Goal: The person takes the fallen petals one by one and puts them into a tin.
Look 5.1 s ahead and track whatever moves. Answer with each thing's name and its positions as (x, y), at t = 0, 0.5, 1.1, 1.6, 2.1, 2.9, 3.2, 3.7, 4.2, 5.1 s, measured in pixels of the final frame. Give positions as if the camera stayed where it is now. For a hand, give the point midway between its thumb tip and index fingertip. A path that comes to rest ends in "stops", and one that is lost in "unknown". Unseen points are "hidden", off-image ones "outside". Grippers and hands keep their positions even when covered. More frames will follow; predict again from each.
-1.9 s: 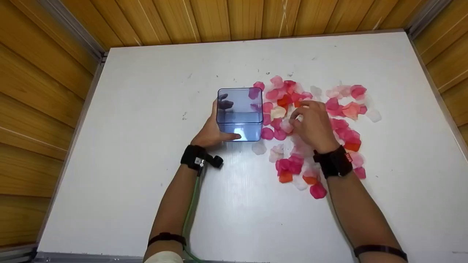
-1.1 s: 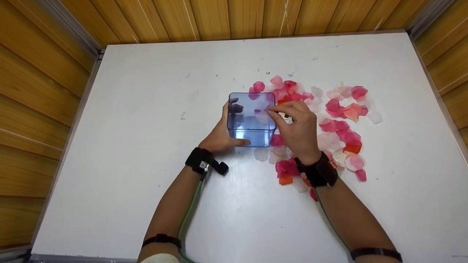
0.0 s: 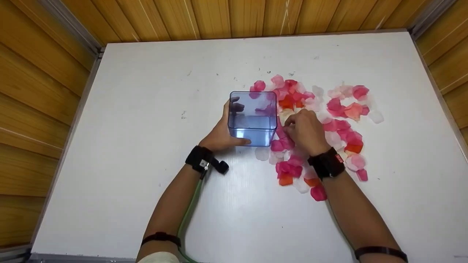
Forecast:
magenta petal: (282, 129) (276, 107) (252, 136) (252, 136) (252, 136) (252, 136) (252, 136) (252, 136) (252, 136) hidden
rose pink petal: hidden hidden (299, 127) (300, 126) (275, 110) (260, 136) (260, 137) (260, 136) (261, 136) hidden
pale pink petal: hidden hidden hidden hidden hidden hidden (310, 113) (310, 113) (288, 99) hidden
right hand: (288, 128) (289, 107) (295, 106) (301, 126) (287, 105) (300, 103) (314, 116) (316, 117) (302, 104) (297, 111)

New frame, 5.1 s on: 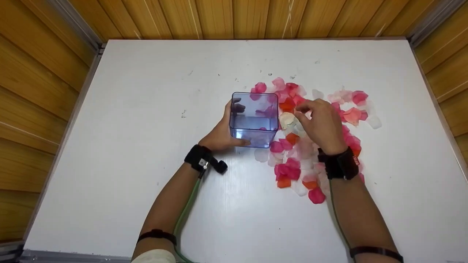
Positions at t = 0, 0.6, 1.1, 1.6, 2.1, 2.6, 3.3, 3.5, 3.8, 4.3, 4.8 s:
cream petal: (287, 118) (286, 120) (283, 105) (256, 114) (265, 125) stops
peach petal: hidden hidden hidden hidden hidden (310, 132) (273, 112) (264, 120) (259, 122) (253, 119) (253, 118)
right hand: (298, 114) (298, 119) (297, 100) (269, 112) (296, 110) (313, 132) (281, 110) (271, 115) (282, 110) (295, 118) (295, 116)

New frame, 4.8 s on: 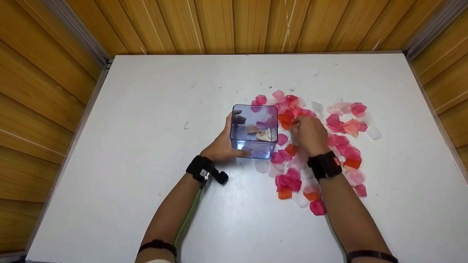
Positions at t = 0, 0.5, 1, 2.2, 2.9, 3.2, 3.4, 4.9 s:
red-orange petal: (287, 121) (291, 107) (260, 124) (246, 137) stops
bright pink petal: (282, 140) (282, 140) hidden (284, 138) (264, 125) (264, 135) stops
orange petal: (291, 150) (291, 150) (291, 150) (291, 150) (291, 150) (291, 150) (291, 150) (270, 121)
right hand: (295, 128) (302, 116) (275, 130) (285, 135) (272, 129) (290, 129) (295, 140) (276, 125)

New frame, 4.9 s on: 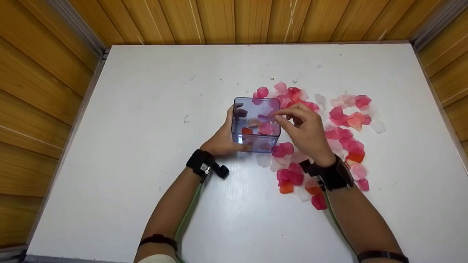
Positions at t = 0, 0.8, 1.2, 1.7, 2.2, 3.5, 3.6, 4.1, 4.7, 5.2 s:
pale pink petal: hidden (300, 135) (291, 113) (265, 120) hidden hidden hidden hidden hidden hidden
white petal: hidden hidden hidden hidden (302, 127) (265, 119) (263, 127) (266, 127) (266, 127) hidden
white petal: hidden hidden hidden hidden hidden hidden hidden (298, 130) (298, 128) (265, 124)
right hand: (279, 119) (299, 134) (300, 115) (277, 123) (308, 115) (275, 124) (271, 126) (298, 120) (302, 131) (273, 124)

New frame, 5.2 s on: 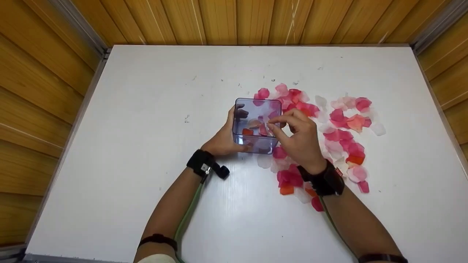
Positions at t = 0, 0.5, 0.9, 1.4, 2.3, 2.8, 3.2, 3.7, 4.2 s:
pale pink petal: hidden hidden (326, 128) (327, 129) (278, 116) (268, 124) hidden hidden hidden
rose pink petal: hidden hidden hidden hidden hidden hidden (300, 149) (300, 147) (293, 116)
right hand: (274, 126) (294, 117) (333, 126) (336, 129) (292, 112) (282, 115) (303, 128) (302, 145) (298, 115)

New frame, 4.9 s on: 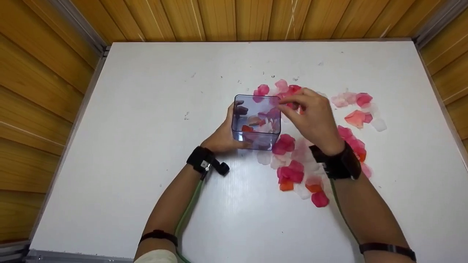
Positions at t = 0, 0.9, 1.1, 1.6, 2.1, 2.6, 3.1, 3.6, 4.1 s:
deep pink petal: (285, 143) (289, 139) (291, 123) (261, 117) (256, 129) stops
right hand: (282, 108) (291, 135) (293, 125) (264, 118) (261, 116) (296, 132) (298, 138) (297, 109) (263, 116)

